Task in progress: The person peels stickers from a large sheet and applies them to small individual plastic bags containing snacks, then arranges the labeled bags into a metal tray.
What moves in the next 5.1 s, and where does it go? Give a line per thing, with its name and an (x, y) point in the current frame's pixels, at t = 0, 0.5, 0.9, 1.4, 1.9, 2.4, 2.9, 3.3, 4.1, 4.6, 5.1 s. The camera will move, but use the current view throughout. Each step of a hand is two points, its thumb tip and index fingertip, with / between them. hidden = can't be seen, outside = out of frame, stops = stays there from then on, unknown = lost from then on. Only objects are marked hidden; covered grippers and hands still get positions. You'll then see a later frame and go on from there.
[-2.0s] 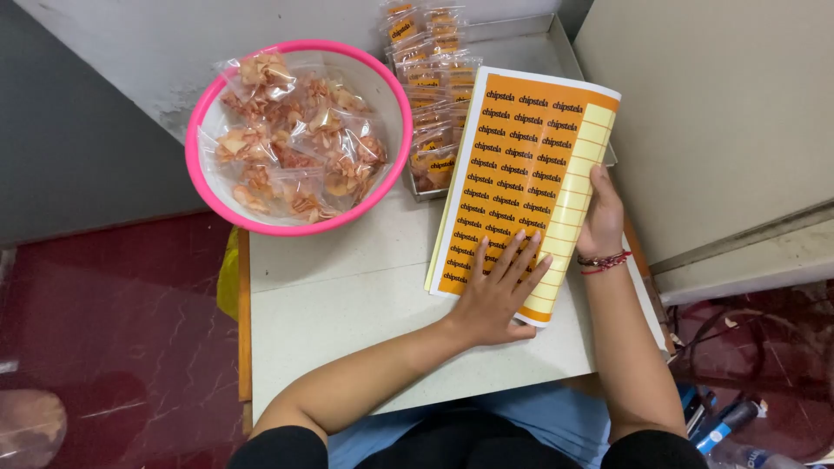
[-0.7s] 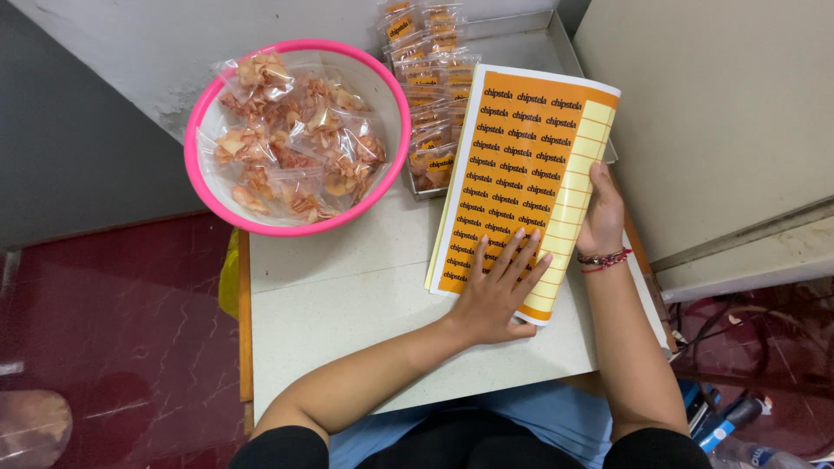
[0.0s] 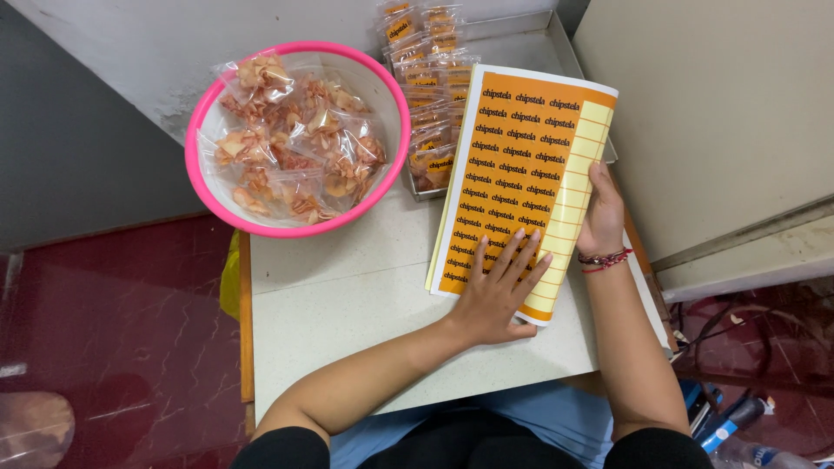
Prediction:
orange and yellow sticker sheet: (523, 191) (523, 190) (527, 189) (537, 170) (518, 159) (518, 128) (518, 131) (518, 137) (519, 133) (521, 129) (530, 123)
left hand: (534, 322)/(554, 257) (534, 323)/(556, 258) (532, 320)/(555, 258) (522, 296)/(539, 239) (511, 279)/(516, 218) (506, 246)/(503, 196) (498, 238)/(494, 195) (491, 235)/(482, 188) (498, 241)/(476, 185) (496, 241)/(477, 184) (481, 238)/(487, 190)
right hand: (590, 163)/(582, 135) (587, 162)/(580, 133) (594, 161)/(589, 133) (606, 154)/(599, 130) (536, 213)/(537, 173) (561, 175)/(559, 151) (561, 172)/(551, 155) (525, 210)/(525, 163) (518, 214)/(518, 173) stops

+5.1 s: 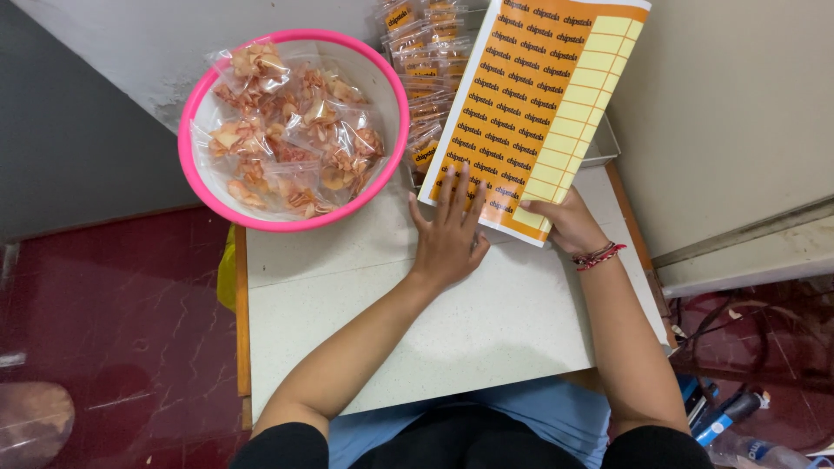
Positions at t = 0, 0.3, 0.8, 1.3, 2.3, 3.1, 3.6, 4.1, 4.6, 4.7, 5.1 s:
orange and yellow sticker sheet: (532, 115) (536, 112) (535, 113) (529, 135) (546, 131) (548, 126) (539, 132) (540, 146) stops
small orange chipstela sticker: (504, 193) (504, 193) (504, 193) (504, 193) (504, 193) (487, 205) (459, 197) (425, 208) (443, 208) (440, 210) (412, 228)
left hand: (480, 232)/(486, 183) (499, 236)/(500, 194) (497, 233)/(495, 192) (500, 233)/(500, 202) (498, 232)/(495, 217) (488, 216)/(487, 218) (448, 196)/(452, 202) (443, 202)/(446, 206) (468, 216)/(466, 213) (469, 216)/(465, 212) (478, 219)/(461, 207)
right hand: (514, 206)/(521, 165) (511, 209)/(520, 161) (507, 229)/(513, 169) (500, 226)/(500, 172) (498, 229)/(496, 194) (491, 233)/(486, 215) (525, 210)/(528, 170) (507, 196)/(507, 208) (482, 216)/(474, 211) (484, 216)/(476, 209) (487, 211)/(483, 209)

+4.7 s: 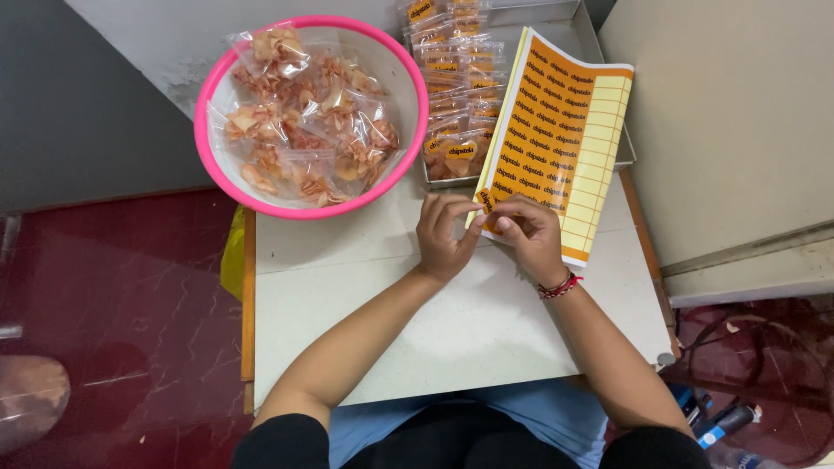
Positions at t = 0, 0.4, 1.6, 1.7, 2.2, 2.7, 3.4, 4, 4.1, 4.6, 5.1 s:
small orange chipstela sticker: (485, 202) (481, 205) hidden hidden (473, 145) (475, 161) (480, 184) (476, 184) stops
small clear bag of chips: hidden hidden (273, 114) (273, 108) (448, 163) (445, 189) (475, 204) stops
left hand: (484, 214)/(480, 209) (492, 217)/(476, 205) (445, 199)/(440, 180) (445, 201)/(442, 179) (446, 204)/(437, 170) (445, 192)/(428, 177) (478, 208)/(466, 191) (471, 202)/(470, 196) stops
right hand: (498, 214)/(489, 207) (500, 210)/(496, 207) (278, 141)/(231, 81) (285, 125)/(241, 73) (469, 182)/(503, 138) (460, 213)/(491, 159) (493, 182)/(493, 195) (484, 187)/(489, 200) stops

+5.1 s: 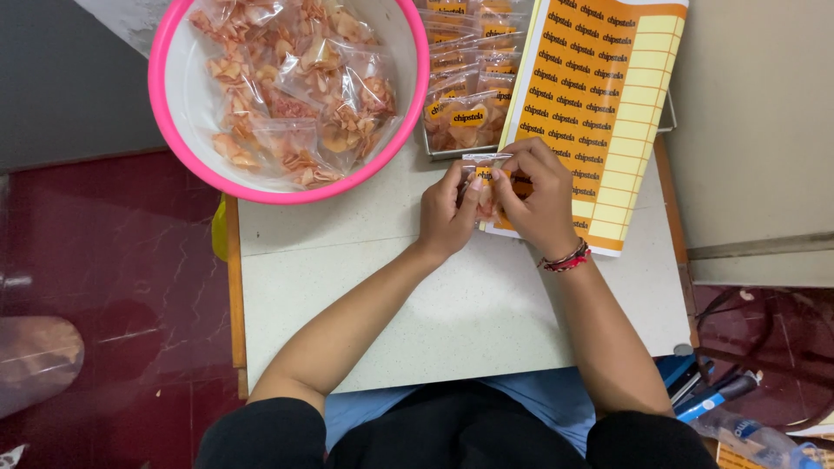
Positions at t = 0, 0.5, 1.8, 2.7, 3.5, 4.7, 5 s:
left hand: (477, 182)/(482, 178) (477, 182)/(482, 174) (448, 176)/(468, 176) (453, 175)/(467, 177) (454, 180)/(475, 184) (462, 177)/(470, 186) (478, 186)/(484, 196)
right hand: (495, 164)/(501, 179) (493, 163)/(502, 179) (486, 177)/(492, 173) (495, 172)/(491, 168) (486, 170)/(489, 177) (483, 180)/(482, 159) (484, 175)/(485, 166)

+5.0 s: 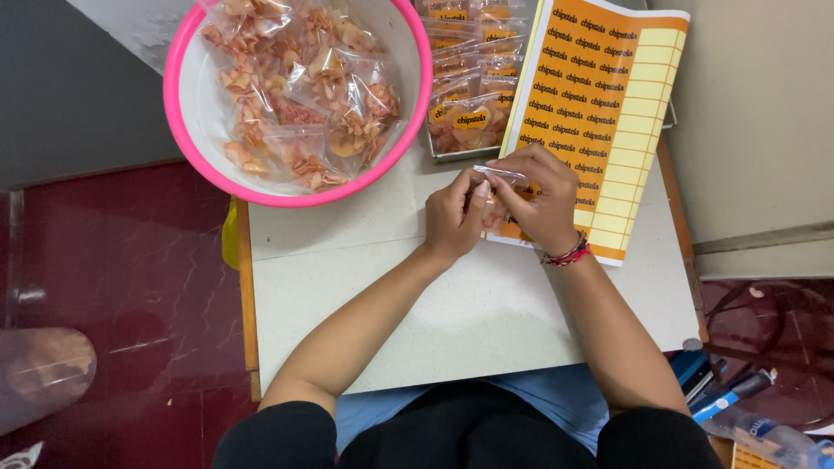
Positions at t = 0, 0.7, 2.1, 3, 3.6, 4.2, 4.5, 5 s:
left hand: (483, 184)/(488, 193) (488, 186)/(492, 189) (483, 198)/(488, 187) (468, 193)/(473, 183) (467, 179)/(475, 178) stops

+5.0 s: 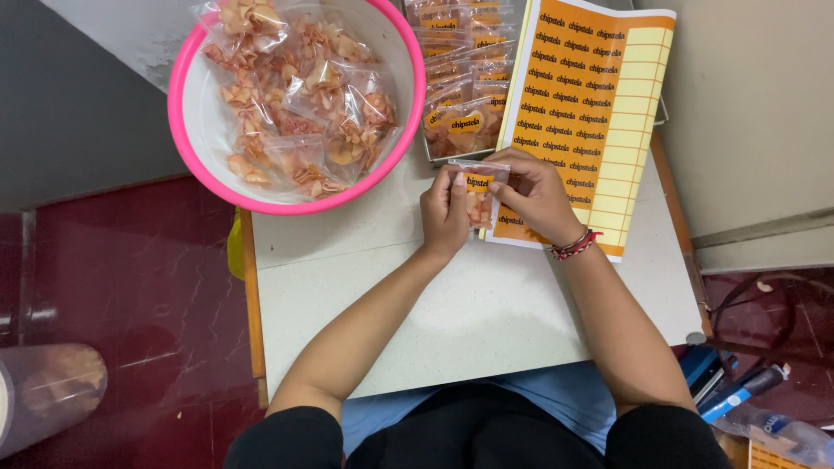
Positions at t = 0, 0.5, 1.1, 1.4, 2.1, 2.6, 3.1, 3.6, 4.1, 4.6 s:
orange and yellow sticker sheet: (582, 126) (582, 126) (600, 143) (603, 144) stops
small orange chipstela sticker: (478, 182) (496, 167) (563, 120) (547, 103) (514, 98) (500, 112) (499, 117) (502, 117) (505, 122) (502, 126)
small clear bag of chips: (478, 197) (496, 176) (551, 131) (536, 111) (508, 110) (499, 122) (498, 124) (498, 124) (501, 130) (501, 131)
left hand: (458, 178)/(471, 182) (477, 181)/(470, 163) (522, 220)/(527, 189) (532, 234)/(531, 184) (537, 252)/(543, 197) stops
right hand: (487, 186)/(474, 165) (513, 156)/(502, 149) (582, 122)/(573, 111) (568, 105)/(556, 96) (538, 89)/(525, 88) (519, 100)/(520, 92) (502, 133)/(510, 73) (491, 138)/(513, 80) (493, 131)/(501, 78) (483, 142)/(485, 71)

